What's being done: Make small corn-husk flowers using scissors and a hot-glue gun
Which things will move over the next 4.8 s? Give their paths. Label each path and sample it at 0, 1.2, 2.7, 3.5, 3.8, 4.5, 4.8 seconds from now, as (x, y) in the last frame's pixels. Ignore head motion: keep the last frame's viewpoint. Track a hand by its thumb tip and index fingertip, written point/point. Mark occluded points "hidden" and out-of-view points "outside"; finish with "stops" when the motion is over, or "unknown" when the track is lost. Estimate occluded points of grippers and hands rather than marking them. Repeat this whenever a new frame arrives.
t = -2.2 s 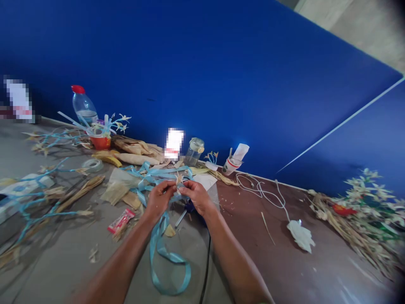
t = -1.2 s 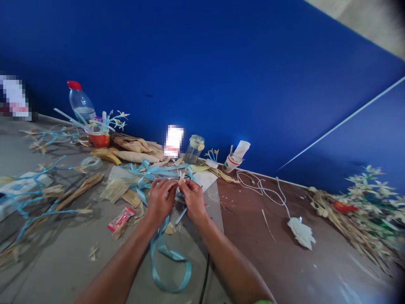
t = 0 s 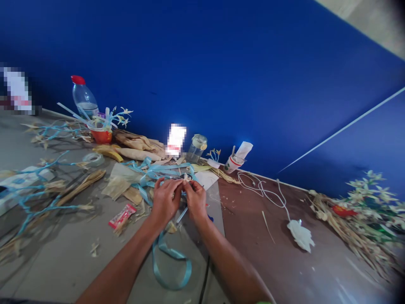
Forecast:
small corn-husk flower: (186, 179) (181, 178) (185, 180) (182, 182) (182, 183) (180, 181) (176, 180)

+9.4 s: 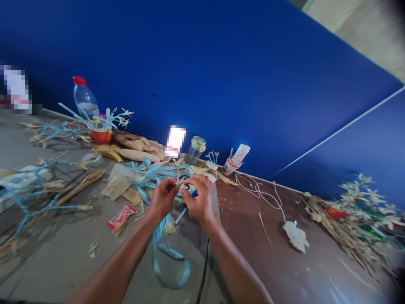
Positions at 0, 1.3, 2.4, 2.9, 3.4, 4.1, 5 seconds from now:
right hand: (184, 188)/(184, 184) (185, 188)/(183, 187) (188, 192)/(186, 180) (185, 193)/(176, 186) stops

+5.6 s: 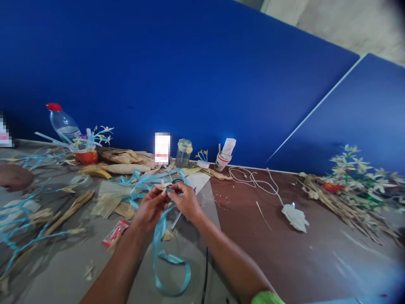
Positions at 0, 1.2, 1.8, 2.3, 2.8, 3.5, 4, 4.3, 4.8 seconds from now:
left hand: (167, 192)/(167, 187) (168, 192)/(165, 190) (168, 193)/(166, 189) (168, 198)/(165, 194) (169, 197)/(166, 195) (171, 194)/(168, 197) (169, 196)/(170, 190) (170, 198)/(170, 192) (170, 198)/(168, 194)
right hand: (170, 192)/(169, 192) (170, 194)/(168, 198) (171, 196)/(168, 199) (170, 199)/(168, 202) (169, 200)/(166, 202) (169, 201)/(167, 204) (172, 198)/(172, 201) stops

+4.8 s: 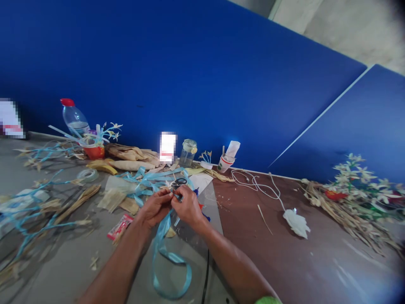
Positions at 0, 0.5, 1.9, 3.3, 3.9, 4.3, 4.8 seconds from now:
left hand: (175, 196)/(172, 192) (174, 195)/(174, 190) (173, 187)/(175, 189) (175, 190)/(178, 195) stops

